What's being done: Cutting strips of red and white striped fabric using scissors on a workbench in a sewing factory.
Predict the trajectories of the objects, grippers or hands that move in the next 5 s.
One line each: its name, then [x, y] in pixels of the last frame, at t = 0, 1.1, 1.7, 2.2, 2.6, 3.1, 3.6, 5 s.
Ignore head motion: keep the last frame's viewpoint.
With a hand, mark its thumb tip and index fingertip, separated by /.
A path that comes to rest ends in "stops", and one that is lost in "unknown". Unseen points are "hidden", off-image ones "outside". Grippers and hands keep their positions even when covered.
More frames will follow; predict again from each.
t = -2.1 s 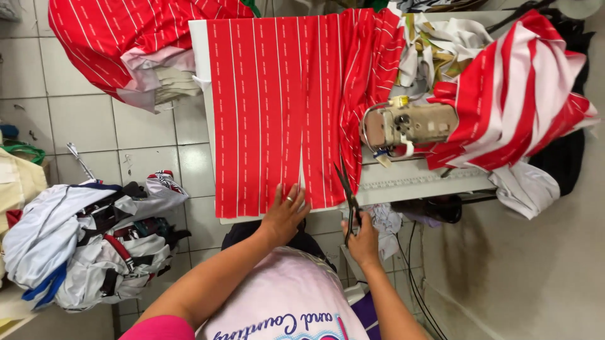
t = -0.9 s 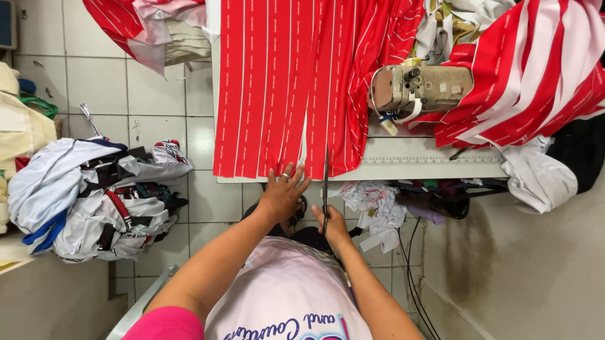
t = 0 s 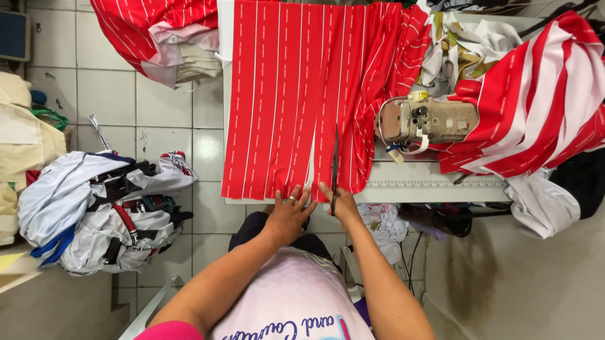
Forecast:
black scissors: [335, 172] [339, 125] [340, 87] [341, 78] [346, 134] [361, 185] [366, 226] [354, 79]
red fabric panel with white stripes: [312, 102] [312, 102] [312, 102] [312, 102] [316, 103] [322, 102] [313, 125] [318, 131]
left hand: [299, 228]/[315, 203] [298, 220]/[315, 202] [297, 210]/[313, 202] [295, 208]/[311, 202] [290, 159]/[279, 123] [310, 190]/[309, 173] [288, 243]/[287, 235] [250, 130]/[257, 84]
right hand: [317, 183]/[326, 200] [320, 137]/[331, 152] [324, 99]/[333, 118] [321, 90]/[334, 106] [344, 161]/[355, 154] [367, 214]/[373, 206] [377, 253]/[378, 241] [346, 115]/[360, 102]

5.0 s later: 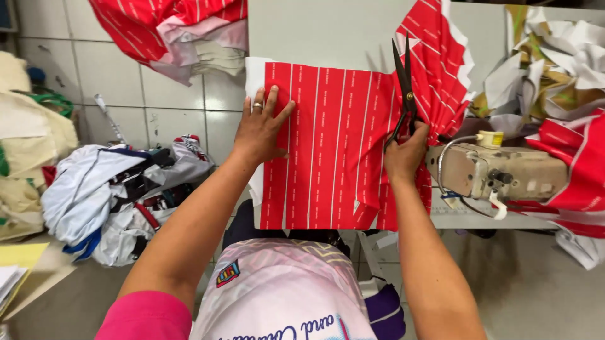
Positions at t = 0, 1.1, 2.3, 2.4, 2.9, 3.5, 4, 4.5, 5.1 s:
black scissors: [407, 96] [272, 260] [262, 240] [261, 236] [262, 212] [261, 187] [259, 176] [256, 163] [251, 141]
red fabric panel with white stripes: [354, 144] [349, 155] [346, 153] [346, 154] [351, 153] [350, 152] [353, 150] [352, 152] [348, 150]
white fabric edge strip: [254, 127] [255, 156] [256, 165] [256, 164] [260, 168] [259, 167] [261, 166] [258, 167] [255, 165]
left hand: [284, 158]/[294, 105] [250, 196]/[253, 179] [252, 209]/[255, 203] [251, 210]/[255, 203] [252, 211]/[258, 202] [252, 214]/[258, 205] [250, 216]/[258, 207] [248, 218]/[258, 210] [245, 217]/[252, 217]
right hand: [393, 137]/[412, 125] [267, 286]/[274, 292] [249, 258]/[256, 268] [248, 252]/[256, 261] [245, 228]/[256, 239] [249, 206]/[261, 218] [247, 195]/[259, 209] [245, 181]/[256, 195] [240, 161]/[252, 177]

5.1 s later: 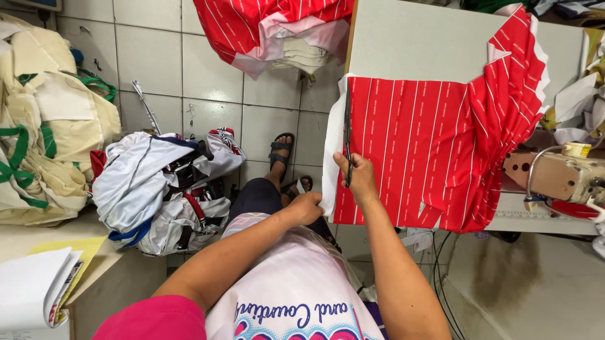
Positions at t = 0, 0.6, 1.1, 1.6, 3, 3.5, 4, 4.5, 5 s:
black scissors: [347, 135] [356, 116] [400, 217] outside [360, 237] [359, 224] [362, 205] [364, 186] [366, 168]
white fabric edge strip: [332, 159] [332, 163] [319, 239] outside hidden hidden hidden hidden hidden
left hand: [324, 208]/[327, 209] [318, 210]/[324, 207] [316, 238]/[315, 235] outside [339, 220]/[346, 182] [340, 224]/[346, 183] [341, 223]/[349, 184] stops
right hand: [334, 154]/[342, 170] [342, 143]/[348, 159] [384, 238]/[388, 247] outside [351, 261]/[356, 268] [346, 245]/[353, 254] [347, 225]/[355, 235] [348, 207]/[358, 217] [351, 189]/[361, 200]

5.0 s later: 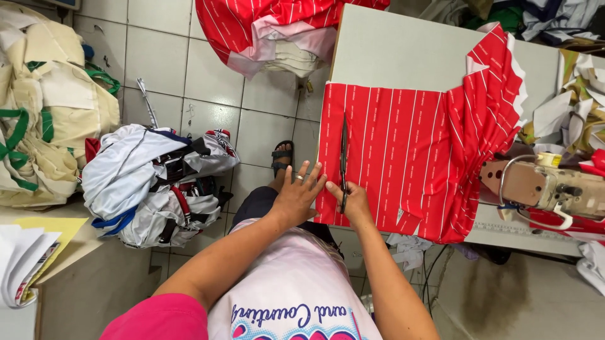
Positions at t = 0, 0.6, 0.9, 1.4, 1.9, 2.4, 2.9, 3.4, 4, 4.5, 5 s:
black scissors: [343, 162] [346, 140] [347, 131] [366, 234] [358, 242] [357, 216] [360, 195] [362, 176] [367, 144] [369, 131] [387, 259]
left hand: [316, 213]/[326, 177] [315, 212]/[326, 176] [315, 212]/[326, 176] [331, 222]/[334, 184] [334, 227]/[340, 189] [334, 226]/[340, 188] [334, 225]/[340, 189] [334, 223]/[340, 187] [332, 223]/[340, 187] [332, 223]/[339, 187] [359, 225]/[354, 182]
right hand: [327, 182]/[337, 195] [328, 158]/[338, 173] [329, 150]/[339, 165] [363, 256]/[367, 271] [349, 263]/[354, 271] [340, 239]/[349, 247] [344, 212]/[353, 224] [345, 192]/[355, 206] [349, 163]/[358, 179] [355, 151]/[363, 166] [386, 280]/[391, 292]

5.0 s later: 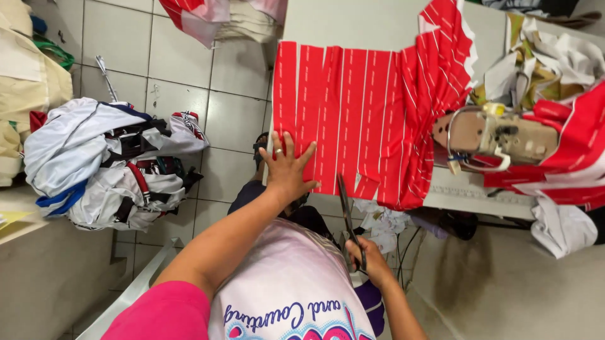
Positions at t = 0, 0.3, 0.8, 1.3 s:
black scissors: [348, 221] [343, 217] [335, 192] [338, 165]
right hand: [346, 241]/[352, 254] [335, 235]/[341, 249] [321, 213]/[329, 224] [323, 185]/[332, 199]

